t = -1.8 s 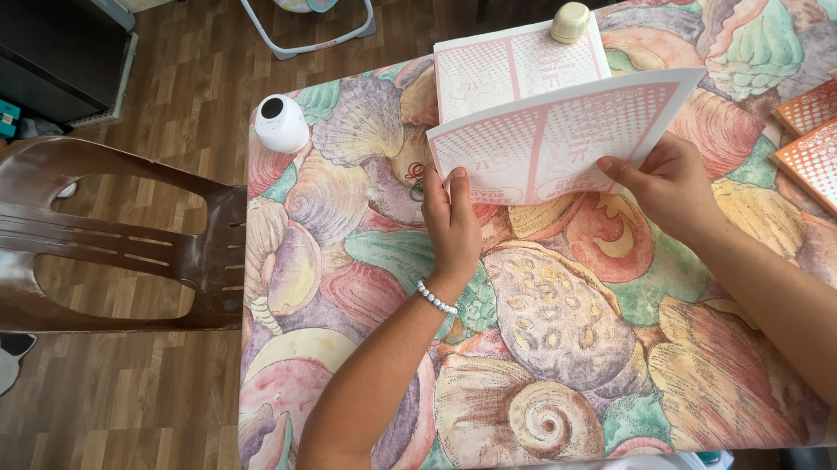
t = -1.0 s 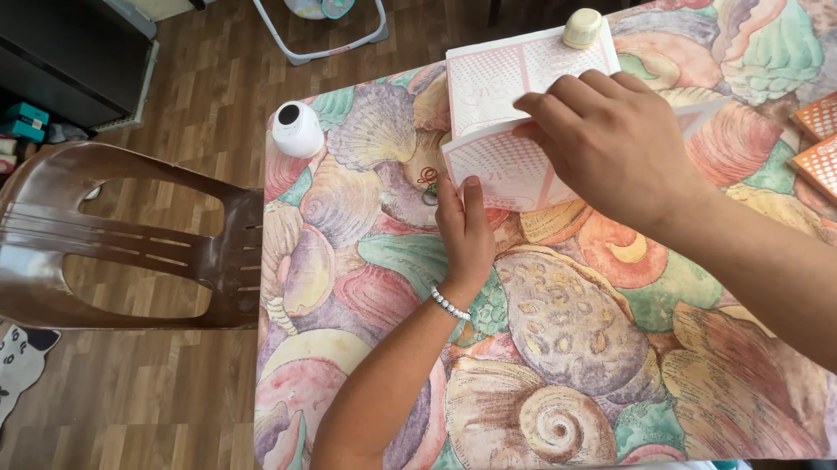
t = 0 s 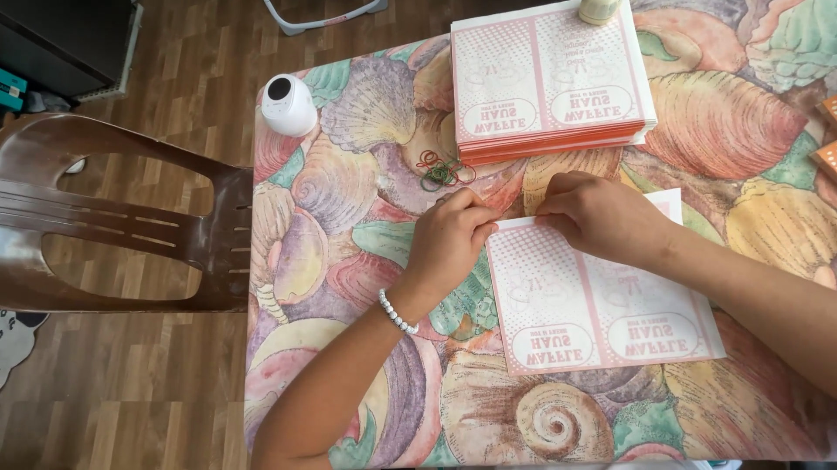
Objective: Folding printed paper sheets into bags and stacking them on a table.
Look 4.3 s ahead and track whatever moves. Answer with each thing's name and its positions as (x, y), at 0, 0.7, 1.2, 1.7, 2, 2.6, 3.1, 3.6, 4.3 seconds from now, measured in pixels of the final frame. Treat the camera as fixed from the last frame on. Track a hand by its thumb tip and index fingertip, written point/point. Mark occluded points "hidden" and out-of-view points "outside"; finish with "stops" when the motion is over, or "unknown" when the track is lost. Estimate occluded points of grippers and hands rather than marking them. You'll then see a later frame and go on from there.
left hand: (493, 226)/(496, 217) (492, 232)/(502, 230) (505, 230)/(503, 232) (497, 233)/(487, 256) (491, 239)/(489, 258) (488, 229)/(501, 221) (516, 263)/(522, 228) (520, 261)/(536, 224) (527, 257)/(559, 222)
right hand: (546, 219)/(543, 215) (563, 229)/(551, 227) (566, 238)/(543, 229) (566, 238)/(554, 237) (566, 238)/(524, 231) (553, 238)/(546, 237) (596, 236)/(581, 235) (637, 235)/(616, 228) (676, 224)/(633, 208)

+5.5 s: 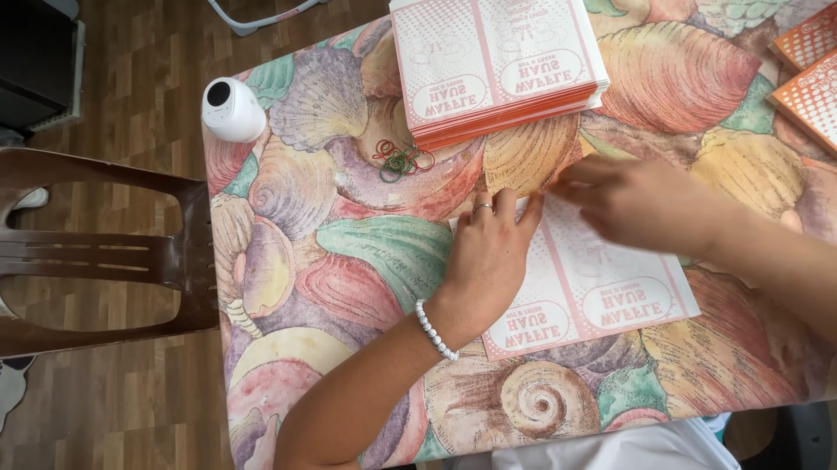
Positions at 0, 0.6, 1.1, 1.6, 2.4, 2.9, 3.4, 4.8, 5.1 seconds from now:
orange and white printed paper sheet (waffle bag): (565, 268) (567, 265) (606, 223) (579, 154) (571, 269) (541, 261) (546, 259) stops
left hand: (507, 232)/(538, 195) (556, 234)/(548, 182) (559, 200)/(559, 185) (497, 193)/(502, 195) (383, 191)/(399, 190) (466, 243)/(448, 210) stops
right hand: (582, 204)/(547, 203) (632, 188)/(615, 186) (716, 91)/(702, 100) (679, 52)/outside (465, 176)/(467, 180) (453, 195)/(445, 188) (455, 198)/(448, 193) (491, 203)/(487, 207) (490, 206)/(488, 206)

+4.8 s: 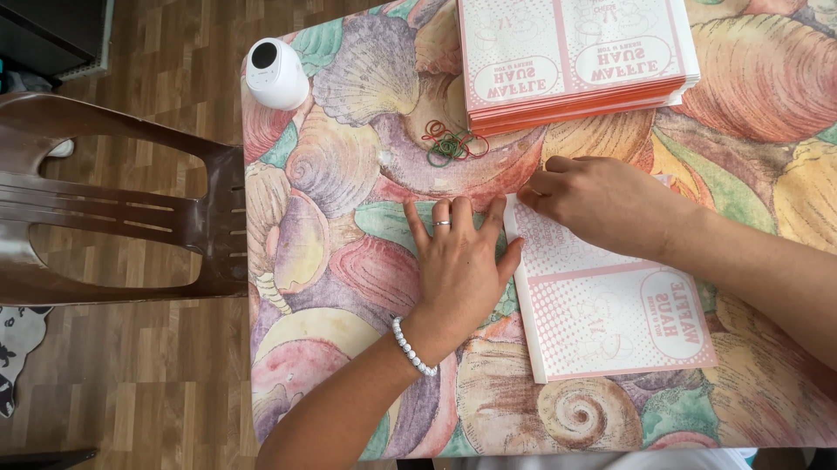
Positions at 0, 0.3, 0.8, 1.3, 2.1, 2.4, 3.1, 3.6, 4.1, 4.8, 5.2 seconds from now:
orange and white printed paper sheet (waffle bag): (605, 273) (605, 274) (608, 274) (606, 272) (608, 273) (607, 272) (610, 270) (607, 270) (607, 269) (614, 260) (668, 175)
left hand: (520, 241)/(497, 201) (520, 242)/(498, 199) (521, 240)/(510, 178) (529, 242)/(521, 177) (544, 218)/(562, 179) (552, 220)/(573, 183) (551, 214)/(586, 185) (556, 215)/(595, 181) (562, 204)/(591, 183) (562, 193)/(545, 190) (563, 193)/(572, 175)
right hand: (550, 201)/(543, 205) (547, 205)/(543, 204) (550, 203)/(548, 203) (550, 200)/(554, 206) (621, 197)/(603, 190) (658, 191)/(623, 188) (652, 191)/(608, 182) (664, 196)/(640, 189) (633, 208)/(609, 191) (665, 224)/(689, 86) (706, 152)/(713, 132)

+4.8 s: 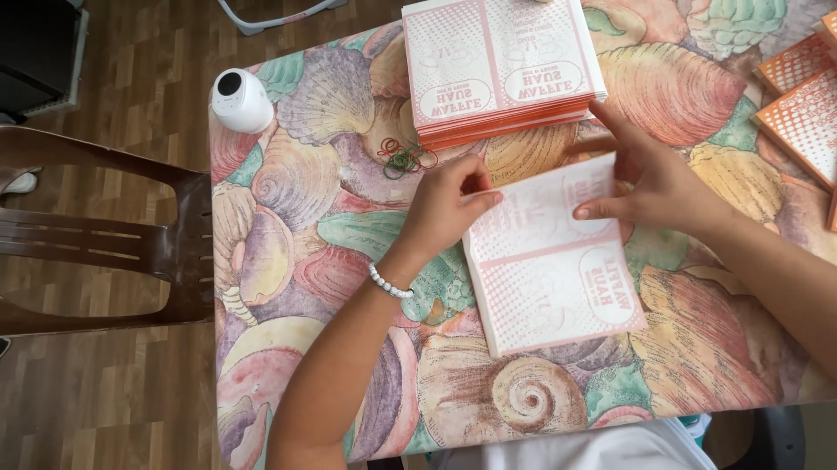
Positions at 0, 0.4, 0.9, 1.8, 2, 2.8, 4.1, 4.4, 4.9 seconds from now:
orange and white printed paper sheet (waffle bag): (549, 252) (585, 175) (573, 209) (530, 196) (530, 196) (518, 182) (480, 201) (491, 192) (488, 199)
left hand: (501, 196)/(485, 193) (499, 195)/(507, 179) (485, 186)/(488, 171) (494, 175)/(494, 171) (486, 195)/(450, 142) (469, 185)/(473, 159) (420, 179)/(426, 159) (429, 179)/(435, 158) (431, 173)/(428, 157)
right hand: (588, 218)/(593, 101) (614, 155)/(620, 138) (624, 182)/(609, 156) (548, 206)/(532, 53) (509, 186)/(491, 102) (524, 163)/(561, 131) (552, 205)/(549, 130) (546, 169)/(558, 150) (538, 156)/(555, 143)

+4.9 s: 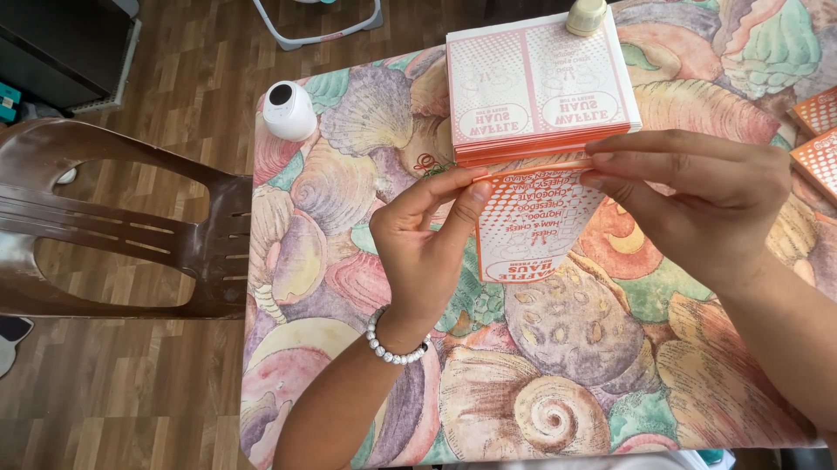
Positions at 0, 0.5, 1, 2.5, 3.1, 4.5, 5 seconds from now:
orange and white printed paper sheet (waffle bag): (534, 215) (493, 239) (512, 254) (588, 229) (574, 213) (593, 215) (593, 219)
left hand: (481, 187)/(480, 173) (462, 189)/(460, 183) (480, 199)/(476, 186) (521, 203)/(519, 197) (501, 212)/(493, 207) (546, 259)/(547, 206) (547, 260)/(547, 207)
right hand: (583, 179)/(602, 167) (572, 253)/(563, 221) (596, 253)/(597, 220) (591, 150)/(588, 113) (522, 227)/(535, 234) (611, 269)/(612, 252) (648, 253)/(641, 249)

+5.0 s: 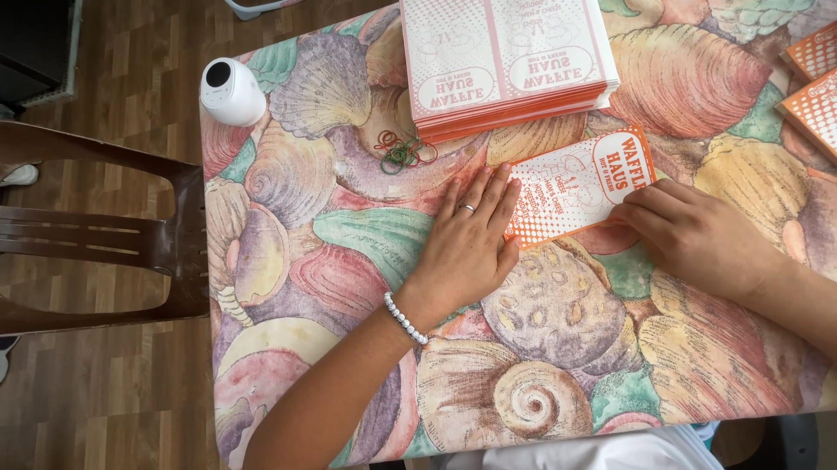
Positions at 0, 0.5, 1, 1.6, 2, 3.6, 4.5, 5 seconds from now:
left hand: (521, 239)/(518, 181) (524, 238)/(521, 182) (525, 240)/(521, 178) (524, 239)/(520, 178) (523, 240)/(519, 178) (503, 171)/(502, 175) (453, 125)/(455, 88) (446, 102)/(450, 96)
right hand: (629, 223)/(622, 219) (633, 228)/(620, 218) (623, 203)/(607, 189) (599, 145)/(584, 141) (594, 243)/(592, 228) (582, 156)/(580, 116) unknown

